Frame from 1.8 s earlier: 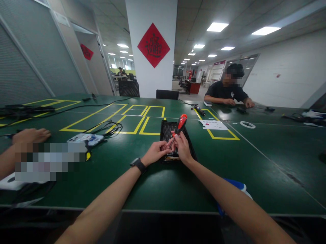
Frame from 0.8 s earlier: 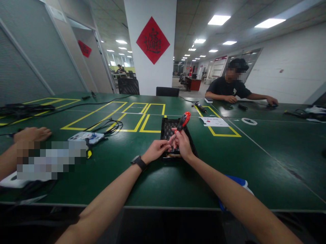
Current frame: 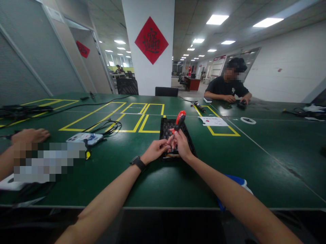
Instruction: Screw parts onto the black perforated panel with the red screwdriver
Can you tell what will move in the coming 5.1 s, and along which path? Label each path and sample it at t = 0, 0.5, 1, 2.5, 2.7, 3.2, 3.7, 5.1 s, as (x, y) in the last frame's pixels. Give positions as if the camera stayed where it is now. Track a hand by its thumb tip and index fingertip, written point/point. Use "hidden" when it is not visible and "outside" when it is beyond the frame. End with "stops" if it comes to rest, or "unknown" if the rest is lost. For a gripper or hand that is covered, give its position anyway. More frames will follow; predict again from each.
red and black screwdriver: (177, 127) (177, 128) (177, 128) (183, 127) (183, 126) (183, 126) (188, 125) (188, 126)
left hand: (171, 147)/(171, 148) (170, 147)/(170, 149) (171, 148)/(169, 148) (167, 143)/(170, 143) (167, 143)/(170, 144) (167, 143)/(170, 143) (169, 145)/(170, 142) (168, 141)/(168, 142)
right hand: (177, 132)/(171, 131) (177, 132)/(172, 131) (177, 132)/(172, 131) (182, 128)/(180, 128) (182, 128)/(181, 128) (183, 128)/(181, 128) (188, 126)/(185, 126) (187, 130)/(185, 126)

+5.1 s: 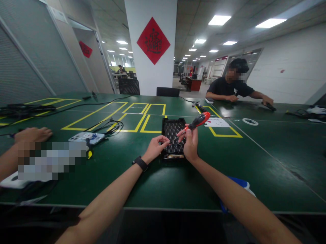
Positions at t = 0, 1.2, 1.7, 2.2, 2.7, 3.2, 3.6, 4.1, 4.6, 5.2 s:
red and black screwdriver: (191, 127) (187, 130) (191, 127) (189, 128) (201, 125) (199, 125) (191, 125) (189, 127) stops
left hand: (170, 142)/(170, 142) (169, 141)/(171, 141) (174, 147)/(179, 150) (174, 148)/(179, 152) (166, 140)/(168, 135) (162, 139)/(165, 132) (184, 145)/(181, 145) (183, 147)/(180, 146) stops
right hand: (190, 131)/(187, 127) (186, 134)/(184, 128) (191, 130)/(188, 129) (188, 130)/(185, 130) (200, 125)/(197, 126) (198, 125)/(196, 127) (190, 127)/(189, 127) (188, 132)/(185, 130) stops

